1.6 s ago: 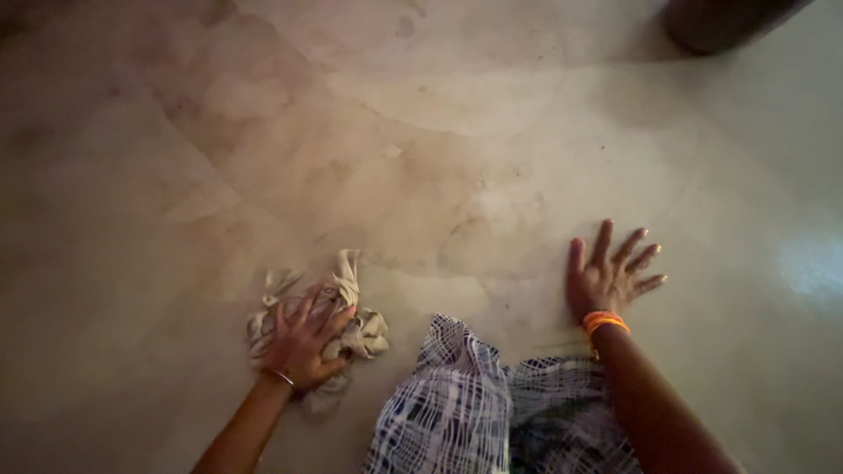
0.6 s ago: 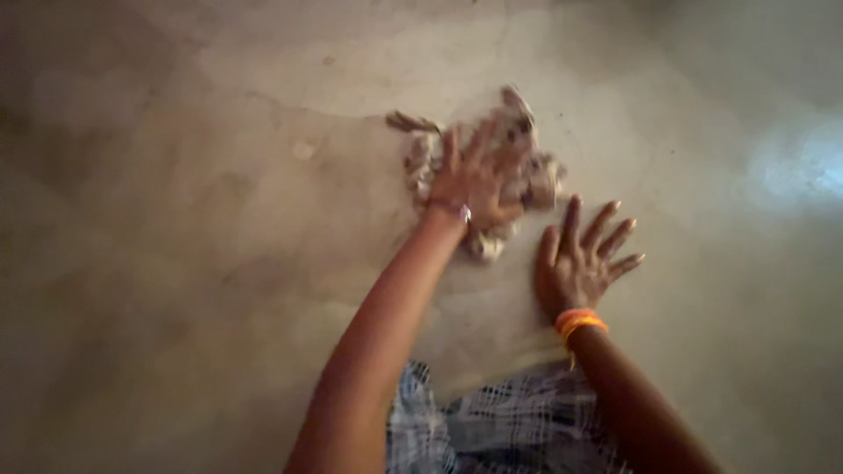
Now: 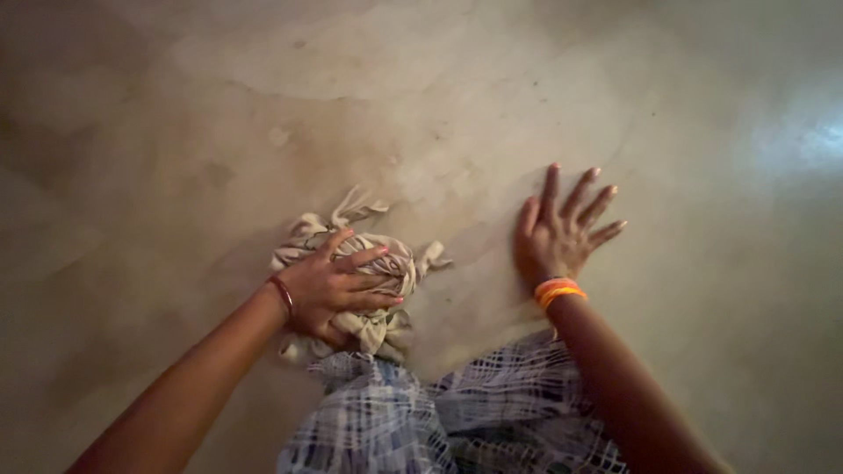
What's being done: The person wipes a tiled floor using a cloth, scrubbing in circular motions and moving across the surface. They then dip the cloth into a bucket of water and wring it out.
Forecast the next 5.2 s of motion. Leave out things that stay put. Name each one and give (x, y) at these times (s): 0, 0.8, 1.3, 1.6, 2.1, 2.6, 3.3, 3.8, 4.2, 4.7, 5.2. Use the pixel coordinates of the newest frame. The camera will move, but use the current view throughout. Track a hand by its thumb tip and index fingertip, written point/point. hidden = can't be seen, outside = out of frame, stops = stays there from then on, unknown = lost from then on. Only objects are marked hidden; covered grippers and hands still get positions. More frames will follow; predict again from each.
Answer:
beige cleaning cloth: (356, 280) (434, 61) (277, 183) (340, 233) (322, 94) (358, 108) (453, 164) (494, 48) (464, 207) (461, 180) (469, 67)
left hand: (347, 353)/(398, 301) (477, 74)/(455, 6) (310, 159)/(247, 136) (386, 219)/(324, 183) (370, 71)/(311, 27) (420, 117)/(391, 60) (510, 180)/(490, 115) (543, 65)/outside (497, 249)/(508, 195) (498, 212)/(515, 161) (515, 82)/(509, 20)
right hand: (532, 199)/(557, 165) (530, 200)/(556, 165) (529, 199)/(560, 164) (522, 196)/(554, 162) (515, 199)/(550, 167) (519, 192)/(555, 159) (521, 200)/(554, 167) (514, 205)/(547, 171) (534, 210)/(571, 173) (524, 205)/(562, 178) (509, 191)/(554, 165)

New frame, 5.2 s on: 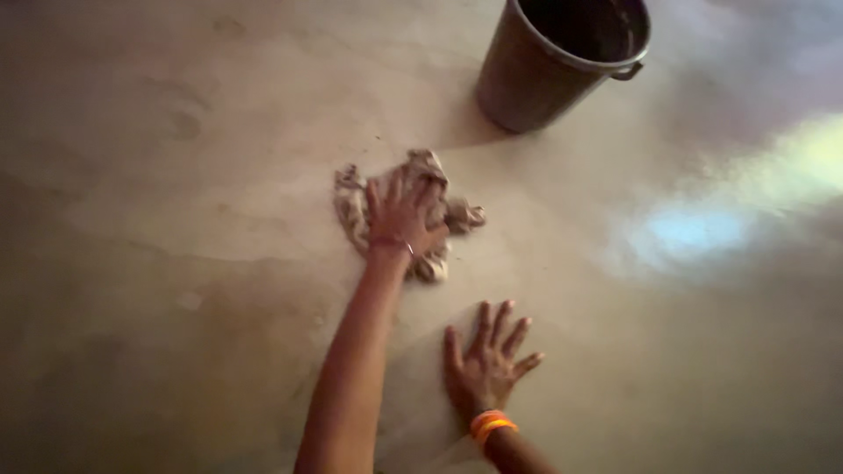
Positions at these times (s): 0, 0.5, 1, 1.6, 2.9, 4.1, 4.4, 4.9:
beige cleaning cloth: (403, 213) (398, 334) (421, 404) (418, 426) outside (316, 317) outside outside
left hand: (446, 228)/(436, 176) (446, 378)/(435, 313) outside/(404, 429) outside outside (333, 352)/(299, 296) outside/(371, 472) outside
right hand: (450, 328)/(488, 300) (465, 322)/(491, 291) (424, 441)/(429, 384) outside/(407, 405) outside (317, 357)/(313, 303) outside outside

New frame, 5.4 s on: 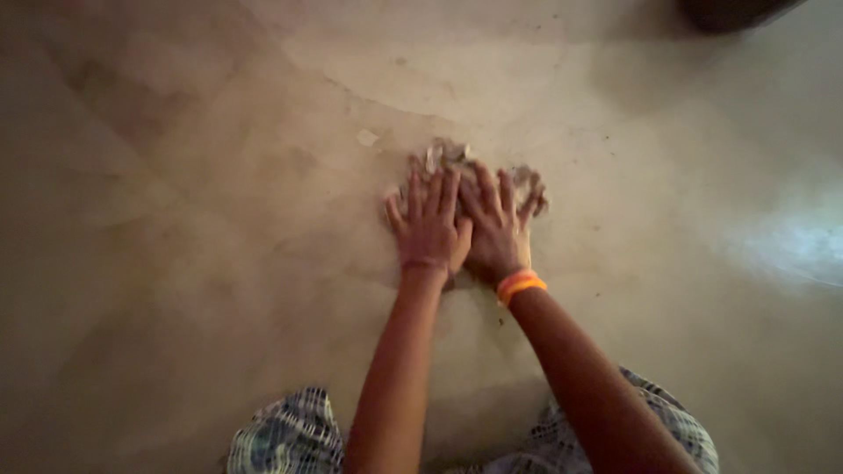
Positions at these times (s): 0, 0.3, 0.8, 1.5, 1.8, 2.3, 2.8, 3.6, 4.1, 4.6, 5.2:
beige cleaning cloth: (464, 191) (457, 126) (451, 205) (444, 391) (403, 325) (328, 117) (333, 142) (499, 390) (518, 318) (477, 100) (567, 173)
left hand: (466, 221)/(452, 171) (456, 152)/(447, 106) (456, 246)/(433, 197) (440, 439)/(408, 399) (411, 364)/(368, 326) (332, 147)/(296, 108) (349, 176)/(312, 134) (471, 421)/(442, 374) (496, 347)/(465, 294) (467, 126)/(439, 82) (559, 222)/(541, 172)
right hand: (453, 225)/(459, 180) (447, 160)/(455, 113) (441, 257)/(446, 203) (430, 458)/(419, 404) (390, 376)/(371, 329) (322, 147)/(297, 102) (321, 178)/(304, 123) (467, 427)/(479, 384) (484, 347)/(498, 296) (447, 131)/(457, 79) (534, 227)/(552, 168)

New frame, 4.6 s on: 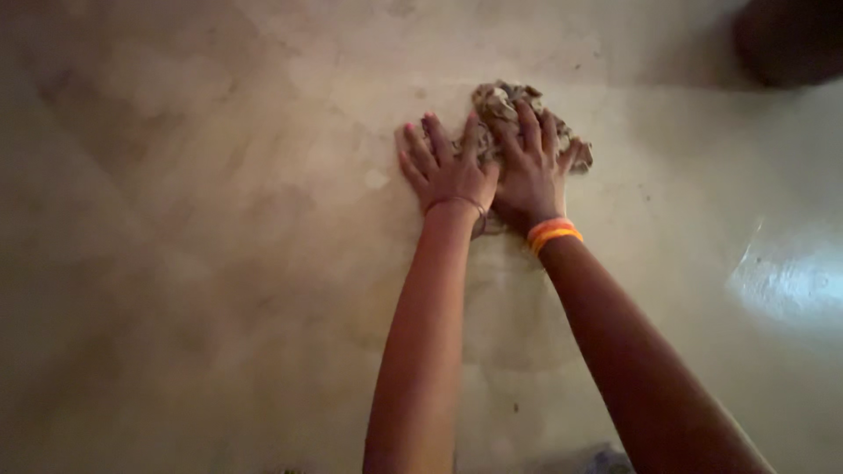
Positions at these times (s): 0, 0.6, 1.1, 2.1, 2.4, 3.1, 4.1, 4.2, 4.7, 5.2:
beige cleaning cloth: (511, 138) (600, 229) (652, 328) (696, 113) (712, 154) (531, 384) (607, 81) (634, 104) (542, 309) (534, 218)
left hand: (497, 164)/(472, 114) (587, 279)/(573, 223) (648, 386)/(622, 330) (691, 145)/(682, 97) (679, 189)/(680, 138) (440, 343)/(423, 306) (406, 272)/(360, 237) (400, 271)/(356, 238) (399, 258)/(354, 224) (398, 261)/(353, 226)
right hand: (476, 167)/(493, 115) (559, 279)/(585, 221) (609, 381)/(631, 322) (672, 145)/(705, 92) (658, 193)/(699, 138) (476, 415)/(500, 353) (567, 71)/(598, 47) (599, 97)/(636, 69) (487, 326)/(533, 290) (492, 217)/(530, 180)

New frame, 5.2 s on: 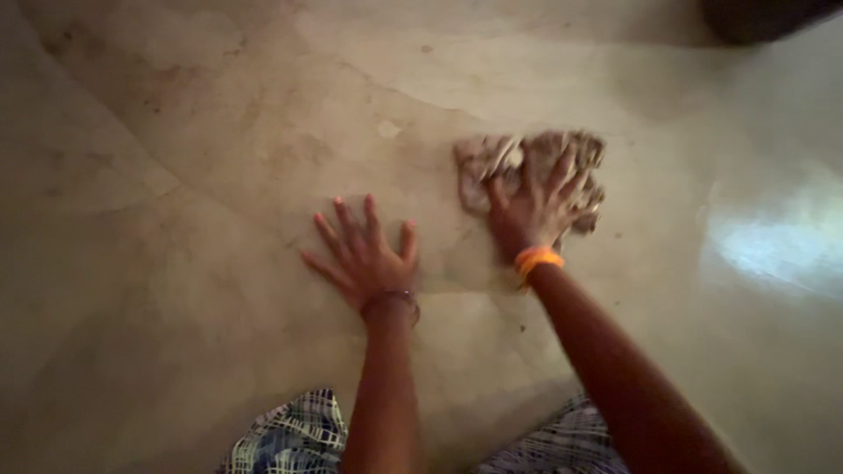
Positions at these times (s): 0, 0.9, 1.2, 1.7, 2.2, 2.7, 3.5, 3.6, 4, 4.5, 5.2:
beige cleaning cloth: (531, 182) (519, 153) (520, 299) (505, 184) (465, 43) (454, 116) (470, 194) (473, 192) (482, 188) (485, 188) (510, 168)
left hand: (408, 226)/(366, 194) (413, 231)/(372, 201) (415, 233)/(375, 203) (420, 233)/(379, 201) (423, 231)/(378, 198) (422, 231)/(379, 198) (426, 233)/(380, 198) (425, 233)/(379, 198) (424, 233)/(381, 195) (423, 236)/(379, 198) (423, 224)/(376, 192)
right hand: (493, 182)/(526, 147) (489, 183)/(516, 131) (468, 337)/(493, 300) (457, 199)/(491, 153) (451, 59)/(468, 17) (457, 162)/(467, 121) (460, 254)/(471, 215) (460, 255)/(471, 214) (457, 258)/(473, 215) (454, 253)/(470, 213) (509, 187)/(519, 148)

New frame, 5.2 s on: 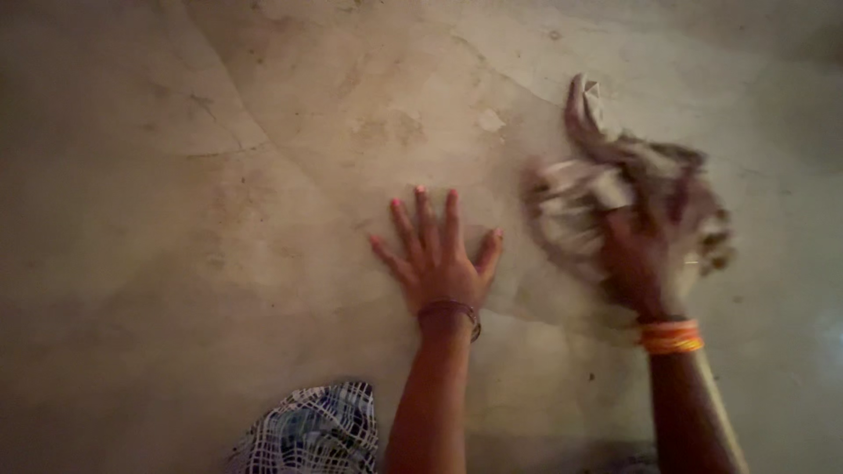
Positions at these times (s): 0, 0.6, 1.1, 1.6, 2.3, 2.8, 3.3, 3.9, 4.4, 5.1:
beige cleaning cloth: (627, 200) (574, 229) (590, 218) (693, 349) outside outside outside outside (673, 427) (475, 55)
left hand: (494, 233)/(449, 187) (487, 239)/(449, 193) (482, 239)/(449, 193) (470, 283)/(436, 220) (403, 433)/(356, 323) outside outside (316, 419)/(279, 324) (288, 252)/(256, 192) (295, 184)/(247, 139)
right hand: (609, 210)/(632, 165) (510, 278)/(544, 240) (506, 259)/(533, 217) (589, 299)/(602, 260) (610, 302)/(619, 258) (613, 250)/(634, 194) (515, 266)/(521, 196) (623, 304)/(683, 232) (573, 327)/(609, 287) (435, 77)/(472, 37)

